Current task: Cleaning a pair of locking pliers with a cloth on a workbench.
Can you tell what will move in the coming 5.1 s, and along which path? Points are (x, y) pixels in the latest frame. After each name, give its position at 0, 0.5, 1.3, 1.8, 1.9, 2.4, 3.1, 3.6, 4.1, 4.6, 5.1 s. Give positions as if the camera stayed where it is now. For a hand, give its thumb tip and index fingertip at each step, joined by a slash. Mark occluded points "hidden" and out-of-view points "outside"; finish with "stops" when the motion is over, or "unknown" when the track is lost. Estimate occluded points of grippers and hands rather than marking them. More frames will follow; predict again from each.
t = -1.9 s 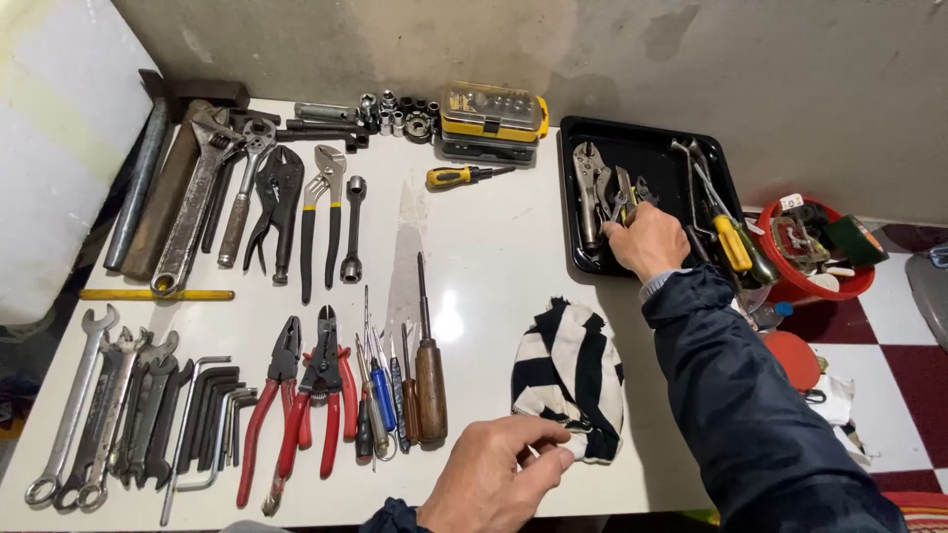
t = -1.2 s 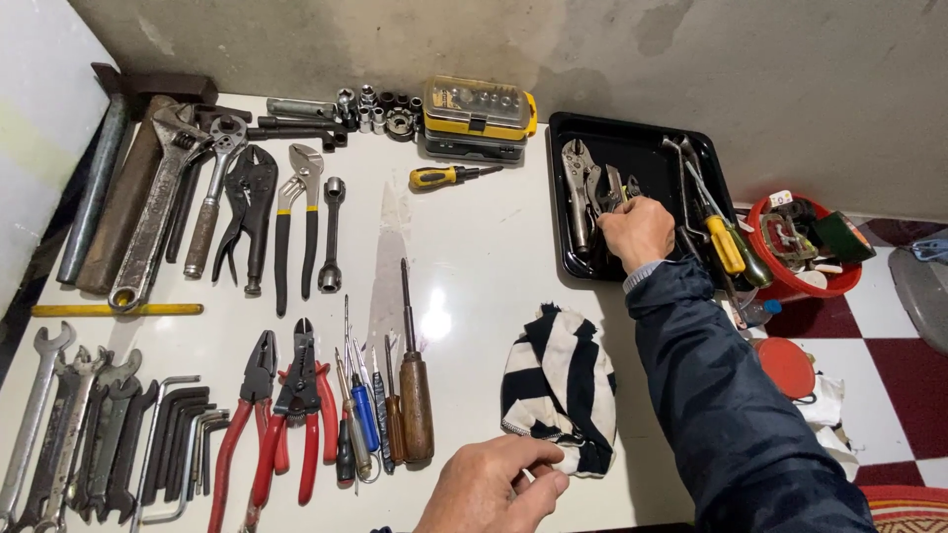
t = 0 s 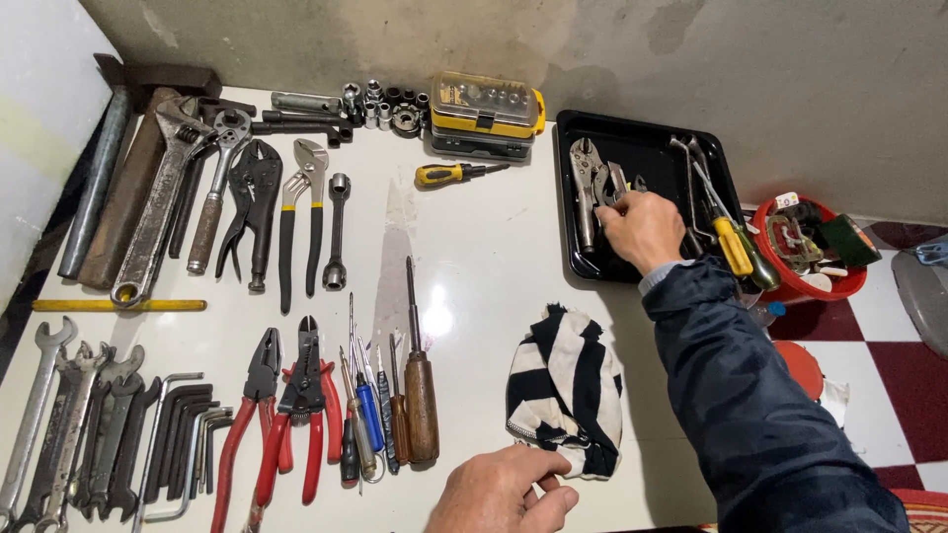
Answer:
silver locking pliers: (587, 190) (585, 185) (594, 182) (601, 180) (604, 181) (619, 179) (539, 352) (502, 359) (491, 373) (495, 388) (496, 399)
black and white striped cloth: (566, 389) (566, 389) (566, 389) (566, 389) (566, 389) (566, 389) (566, 389) (566, 389) (597, 373) (540, 366) (516, 404)
left hand: (563, 493)/(564, 471) (568, 494)/(567, 471) (574, 498)/(572, 474) (578, 499)/(572, 479) (576, 499)/(570, 477) (566, 474)/(561, 441) (553, 406)/(572, 395) (516, 390)/(523, 385) (452, 366)/(491, 389) (478, 384)/(506, 438) (459, 386)/(500, 425)
right hand: (605, 212)/(618, 216) (598, 242)/(604, 219) (599, 232)/(613, 212) (607, 226)/(623, 210) (608, 229)/(619, 216) (622, 205)/(620, 204) (552, 449)/(533, 423) (546, 438)/(570, 351) (596, 375)/(598, 324) (545, 354)/(543, 309) (521, 394)/(517, 357)

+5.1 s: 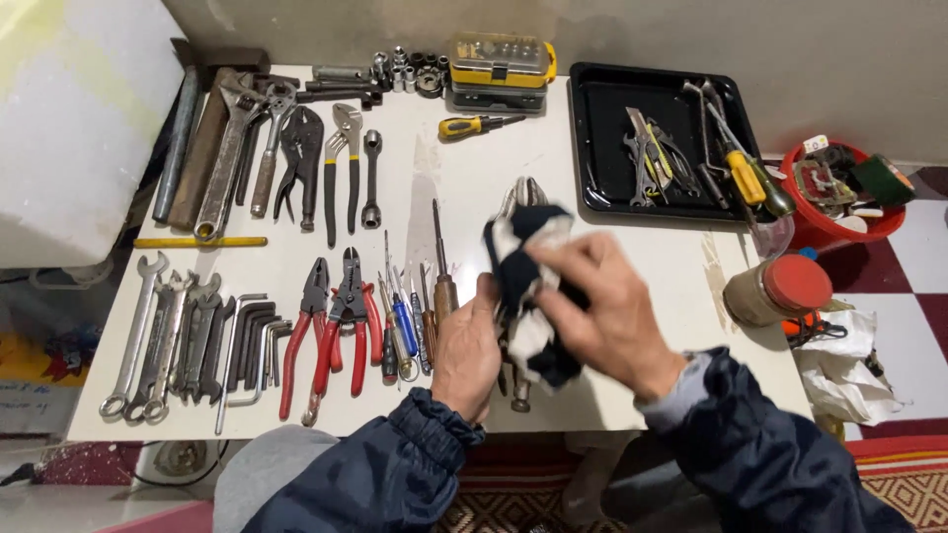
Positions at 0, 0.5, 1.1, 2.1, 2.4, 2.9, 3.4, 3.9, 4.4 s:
silver locking pliers: (515, 293) (514, 251) (512, 254) (511, 293) (507, 257) (548, 334) (553, 322) (514, 292) (500, 278)
black and white striped cloth: (530, 289) (518, 344) (517, 344) (538, 274) (520, 349) (579, 269) (660, 205) (508, 315) (499, 344)
left hand: (485, 282)/(522, 325) (466, 270)/(510, 320) (463, 271)/(500, 322) (505, 295)/(516, 280) (499, 300)/(517, 279) (546, 327)/(554, 332) (534, 319)/(555, 317) (498, 309)/(517, 309) (476, 290)/(500, 286)
right hand: (536, 288)/(531, 254) (525, 349)/(516, 310) (540, 362)/(517, 313) (545, 258)/(549, 221) (530, 349)/(520, 303) (587, 253)/(586, 200) (671, 187)/(681, 182) (523, 333)/(512, 298) (512, 364)/(512, 347)

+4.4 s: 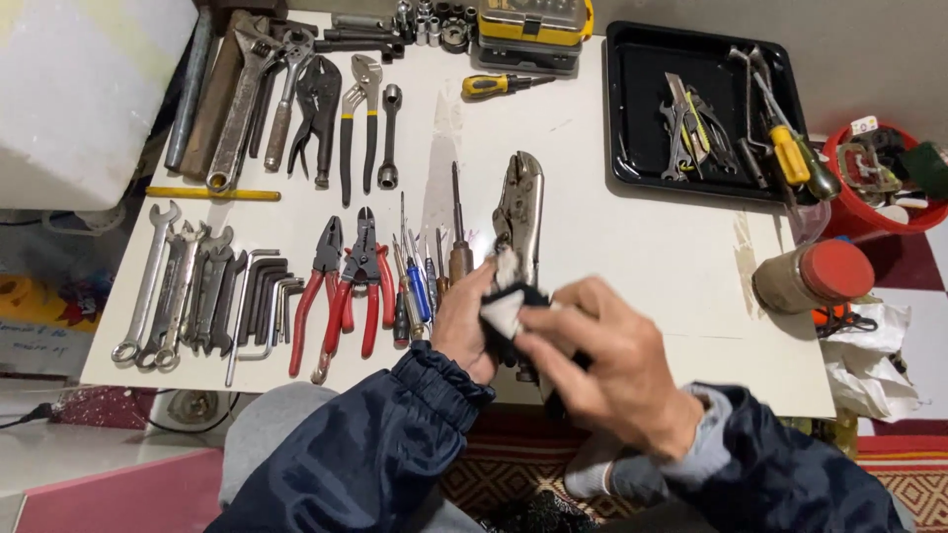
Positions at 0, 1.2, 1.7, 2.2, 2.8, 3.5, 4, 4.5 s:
silver locking pliers: (517, 249) (518, 241) (536, 234) (551, 237) (540, 236) (537, 228) (539, 230) (548, 230)
black and white striped cloth: (515, 318) (560, 297) (597, 353) (612, 344) (641, 331) (634, 276) (645, 285) (728, 256)
left hand: (491, 260)/(517, 257) (507, 266)/(510, 258) (510, 267)/(519, 251) (526, 282)/(536, 264) (529, 273)/(532, 271) (514, 265)/(514, 261) (517, 268)/(517, 266) (521, 273)/(525, 267)
right hand: (527, 340)/(528, 322) (566, 314)/(577, 280) (597, 309)/(591, 277) (594, 318)/(586, 296) (628, 288)/(615, 265) (605, 338)/(616, 271) (693, 281)/(686, 266) (850, 230)/(808, 210)

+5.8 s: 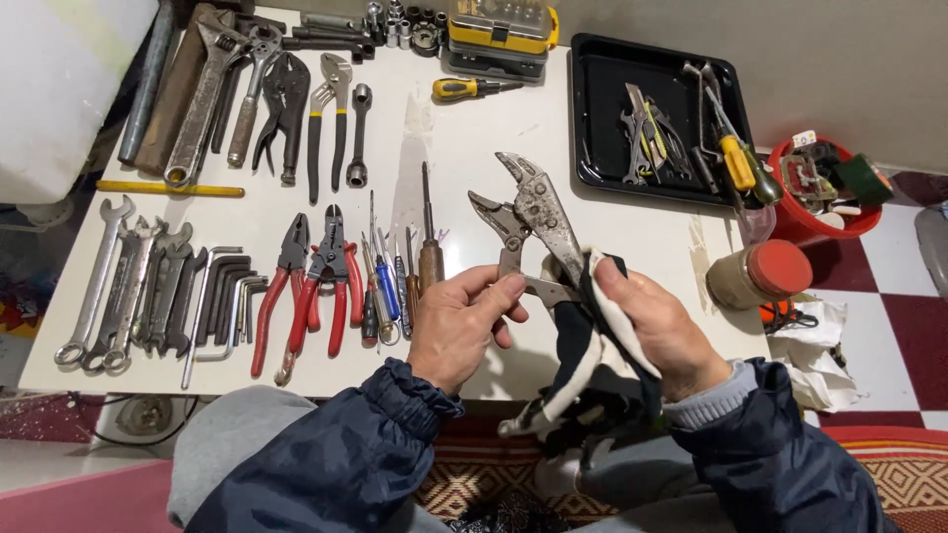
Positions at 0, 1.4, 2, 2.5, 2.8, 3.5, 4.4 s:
silver locking pliers: (548, 249) (582, 297) (586, 300) (576, 297) (575, 298) (570, 291) (569, 279)
black and white striped cloth: (600, 355) (606, 274) (614, 283) (600, 298) (599, 299) (596, 327) (605, 349)
left hand: (521, 279)/(524, 283) (559, 329)/(562, 328) (555, 335)/(555, 334) (550, 331)/(550, 330) (558, 333)/(557, 328) (550, 325)/(548, 323) (540, 310)/(543, 314)
right hand: (619, 267)/(582, 292) (624, 218)/(596, 199) (634, 231)/(627, 227) (596, 261)/(619, 241) (585, 262)/(620, 225) (592, 285)/(594, 283) (613, 270)/(595, 288)

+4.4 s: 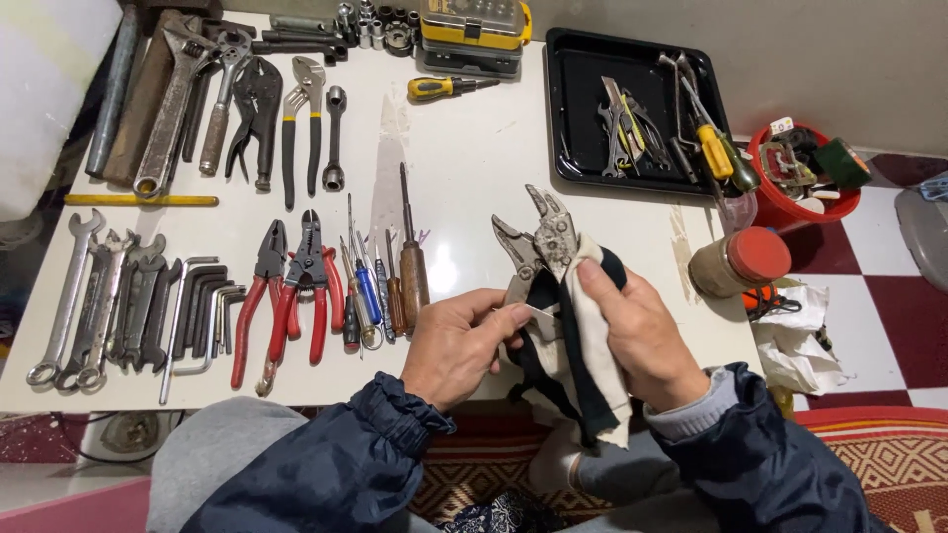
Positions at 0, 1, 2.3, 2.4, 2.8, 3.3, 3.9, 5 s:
silver locking pliers: (548, 275) (487, 263) (478, 267) (482, 289) (469, 271) (490, 306) (502, 307) (506, 311)
black and white striped cloth: (587, 343) (509, 328) (490, 297) (497, 283) (486, 306) (539, 312) (528, 293) (538, 255)
left hand: (520, 308)/(524, 312) (498, 268)/(514, 323) (425, 236)/(511, 251) (434, 237)/(515, 234) (411, 236)/(509, 251) (528, 302)/(521, 281) (531, 332)/(538, 303) (538, 341)/(539, 311)
right hand: (591, 264)/(574, 284) (521, 325)/(513, 268) (487, 306)/(473, 284) (496, 266)/(484, 242) (473, 358)/(466, 304) (523, 260)/(529, 249) (513, 241)/(523, 226) (534, 246)/(543, 199)

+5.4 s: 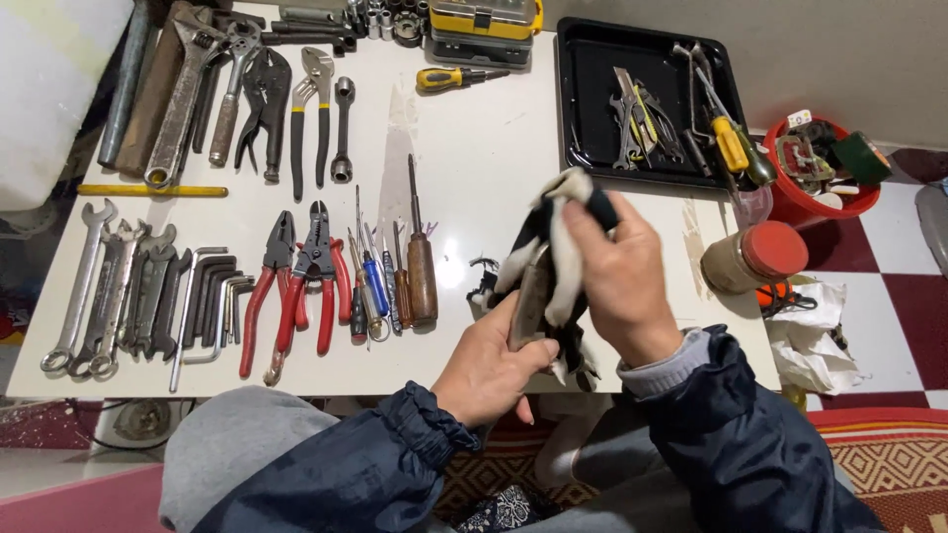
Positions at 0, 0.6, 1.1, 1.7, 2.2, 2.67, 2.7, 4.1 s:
silver locking pliers: (530, 303) (525, 313) (519, 321) (513, 297) (510, 292) (524, 263) (527, 260) (525, 240)
black and white striped cloth: (560, 255) (544, 257) (527, 261) (574, 286) (574, 282) (584, 278) (583, 276) (579, 294)
left hand: (547, 340)/(556, 320) (544, 341)/(553, 326) (546, 337)/(553, 323) (545, 318)/(541, 292) (537, 308)/(531, 250) (510, 294)/(523, 317) (508, 290)/(522, 311) (486, 274)/(514, 269)
right hand: (570, 201)/(564, 203) (535, 235)/(546, 229) (508, 255)/(525, 244) (532, 281)/(550, 239) (549, 264)/(555, 232) (567, 244)/(576, 235) (566, 247)/(573, 238) (546, 302)/(552, 279)

